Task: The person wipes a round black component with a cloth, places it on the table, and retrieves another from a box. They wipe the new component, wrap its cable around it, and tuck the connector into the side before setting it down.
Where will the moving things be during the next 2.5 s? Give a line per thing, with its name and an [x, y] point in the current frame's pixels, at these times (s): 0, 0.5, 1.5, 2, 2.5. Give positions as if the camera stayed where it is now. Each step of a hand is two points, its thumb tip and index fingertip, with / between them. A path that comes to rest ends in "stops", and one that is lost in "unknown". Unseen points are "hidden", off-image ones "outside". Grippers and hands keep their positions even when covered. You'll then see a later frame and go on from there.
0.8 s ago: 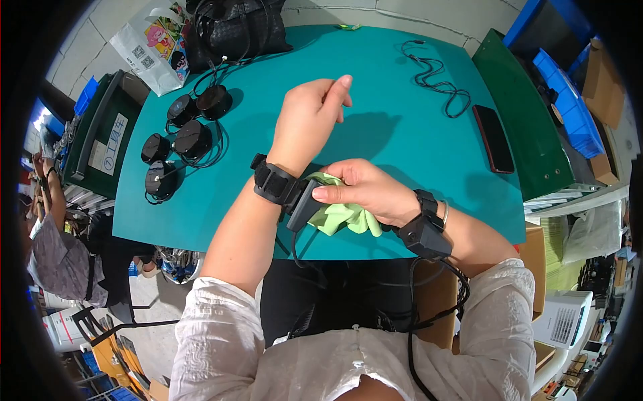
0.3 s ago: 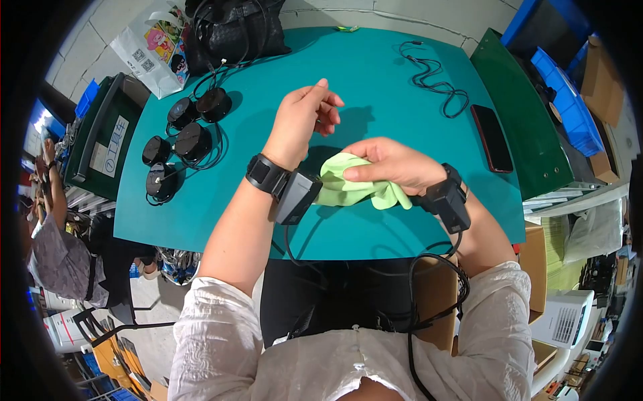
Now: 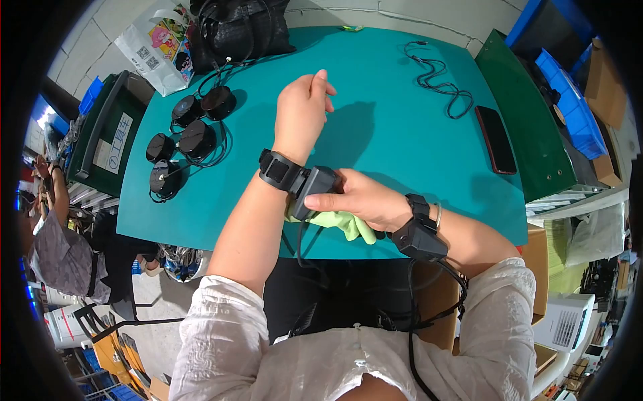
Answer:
light green cloth: [340, 220] [334, 217] [426, 104] [584, 270] [504, 319]
left hand: [323, 73]/[329, 95] [351, 88]/[330, 96] [367, 130]/[353, 136] [367, 125]/[360, 136] [358, 129]/[357, 136]
right hand: [306, 203]/[302, 196] [315, 182]/[303, 190] [437, 86]/[430, 83] [588, 281]/[593, 275] [504, 322]/[509, 318]

